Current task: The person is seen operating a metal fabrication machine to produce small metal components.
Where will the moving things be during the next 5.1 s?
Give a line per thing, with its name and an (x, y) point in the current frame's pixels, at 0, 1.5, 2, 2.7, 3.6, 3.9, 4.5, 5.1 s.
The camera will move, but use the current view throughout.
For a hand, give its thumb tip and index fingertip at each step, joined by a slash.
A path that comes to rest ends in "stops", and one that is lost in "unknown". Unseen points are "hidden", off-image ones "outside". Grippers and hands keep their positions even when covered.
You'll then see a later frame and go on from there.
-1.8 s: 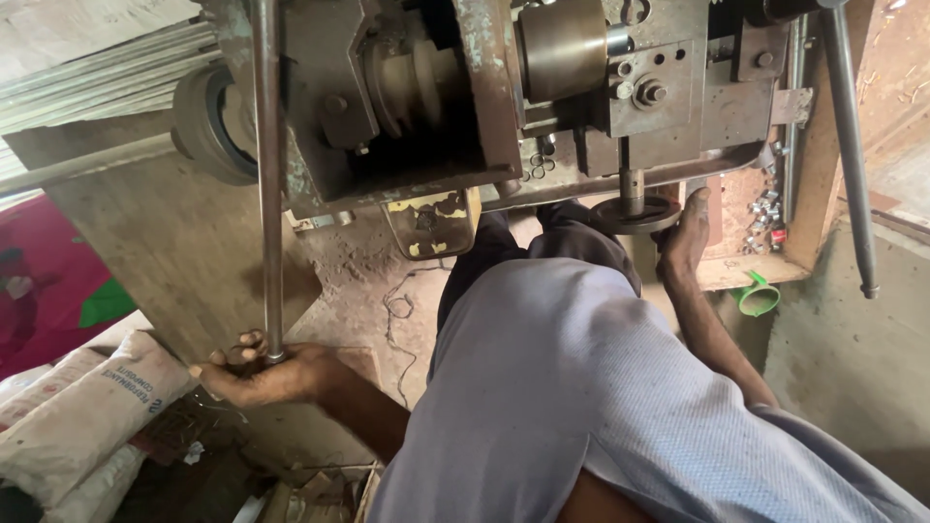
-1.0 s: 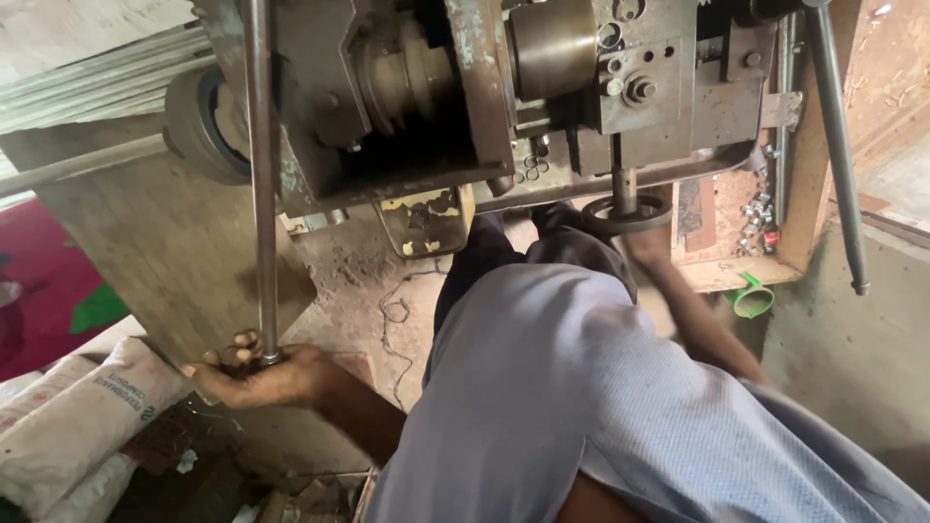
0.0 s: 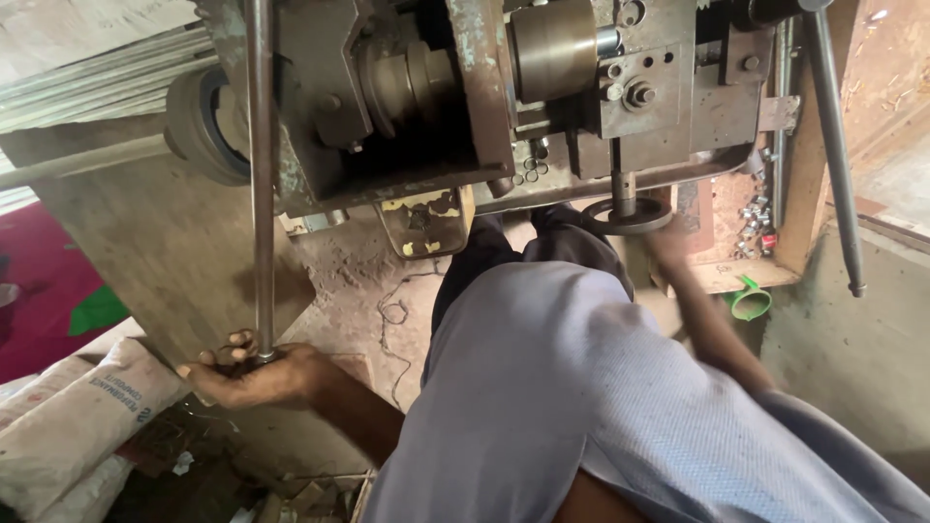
left hand: (193, 377)/(198, 353) (194, 374)/(192, 352) (249, 336)/(213, 364) (199, 378)/(185, 355) (232, 353)/(195, 360) (212, 379)/(189, 353) (256, 333)/(220, 366) (232, 365)/(190, 360)
right hand: (635, 222)/(632, 219) (628, 222)/(622, 227) (621, 223)/(608, 215) (614, 230)/(600, 245) (699, 196)/(654, 207) (591, 228)/(586, 224) (617, 220)/(606, 211) (593, 241)/(589, 231)

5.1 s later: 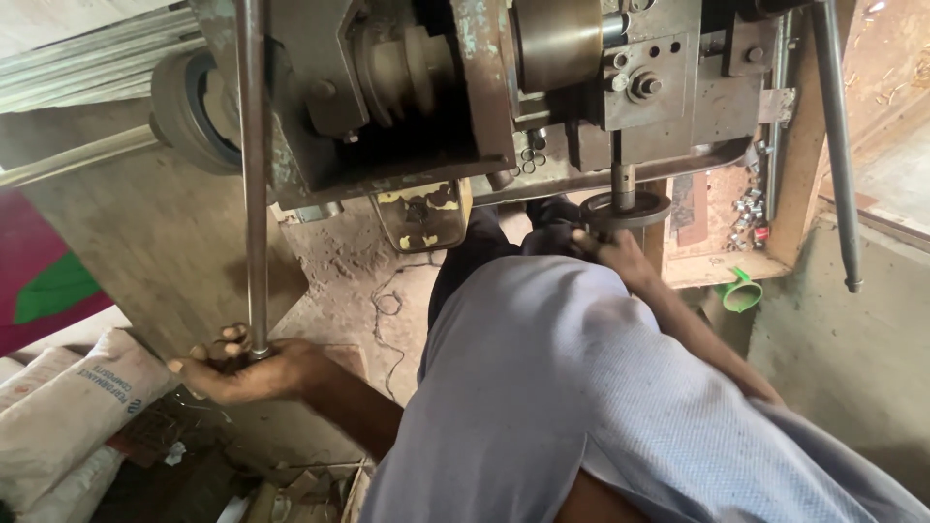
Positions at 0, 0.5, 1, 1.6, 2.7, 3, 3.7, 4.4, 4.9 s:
left hand: (221, 362)/(178, 358) (212, 374)/(184, 355) (199, 380)/(196, 355) (222, 357)/(186, 360) (220, 357)/(180, 358) (211, 372)/(180, 355) (223, 340)/(183, 359) (222, 350)/(198, 361) (211, 369)/(179, 361)
right hand: (591, 234)/(586, 223) (698, 190)/(653, 195) (699, 190)/(651, 211) (625, 242)/(610, 241) (678, 200)/(641, 200) (698, 189)/(651, 204) (590, 223)/(588, 219) (596, 223)/(583, 217) (599, 225)/(600, 221)

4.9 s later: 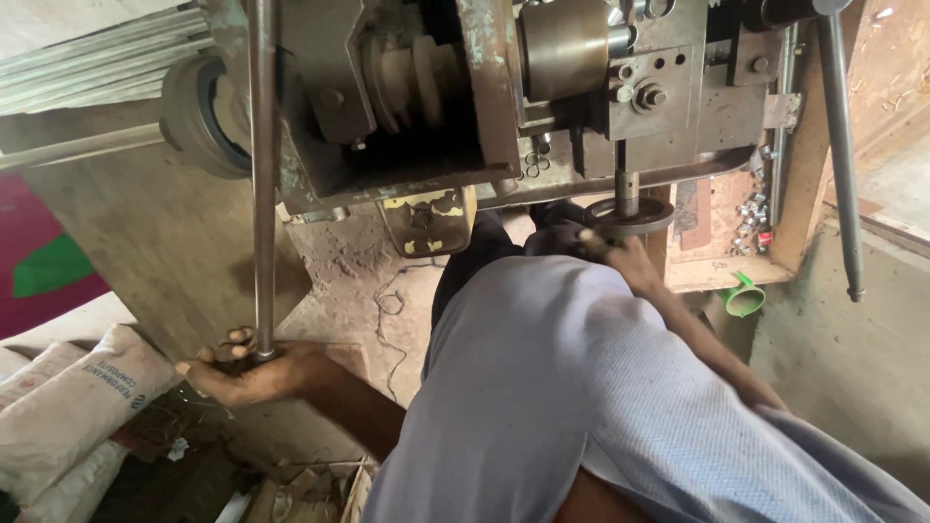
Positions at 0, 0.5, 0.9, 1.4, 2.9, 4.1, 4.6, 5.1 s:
left hand: (216, 368)/(183, 360) (228, 348)/(189, 361) (220, 368)/(186, 362) (232, 351)/(194, 360) (229, 355)/(192, 357) (253, 333)/(218, 365) (224, 349)/(184, 357) (205, 379)/(183, 350)
right hand: (603, 228)/(603, 223) (702, 195)/(653, 210) (701, 196)/(656, 212) (642, 222)/(632, 225) (706, 194)/(658, 202) (610, 221)/(599, 214) (642, 224)/(631, 220) (693, 197)/(651, 196)

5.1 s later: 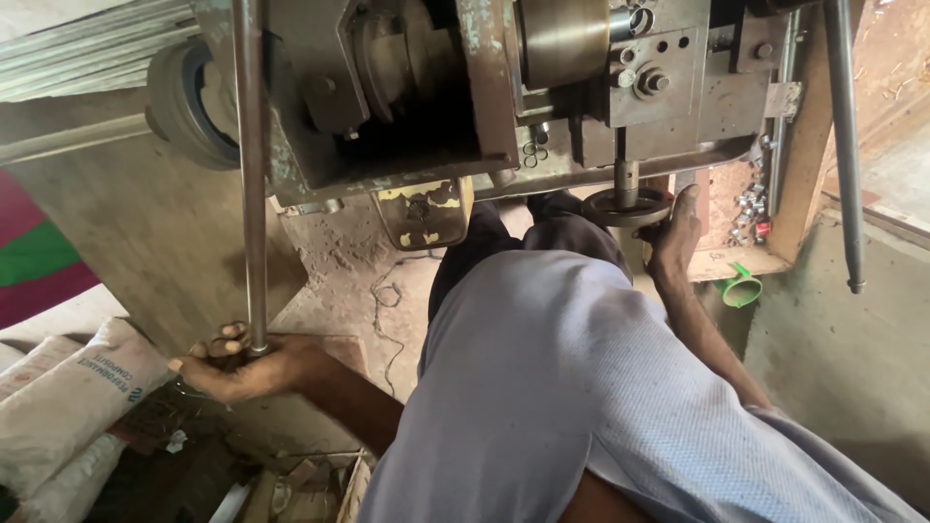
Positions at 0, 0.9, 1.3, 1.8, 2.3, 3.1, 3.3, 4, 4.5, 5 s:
left hand: (199, 380)/(177, 350) (217, 361)/(181, 354) (227, 334)/(188, 359) (211, 359)/(177, 350) (223, 343)/(182, 359) (223, 347)/(182, 360) (215, 361)/(183, 354) (253, 332)/(219, 365) (224, 341)/(182, 360) (228, 343)/(187, 365)
right hand: (694, 190)/(652, 189) (596, 214)/(602, 222) (608, 232)/(603, 233) (607, 225)/(601, 223) (637, 213)/(619, 213) (709, 181)/(665, 212) (666, 198)/(636, 207) (608, 213)/(605, 208) (644, 218)/(634, 213) (701, 191)/(654, 193)

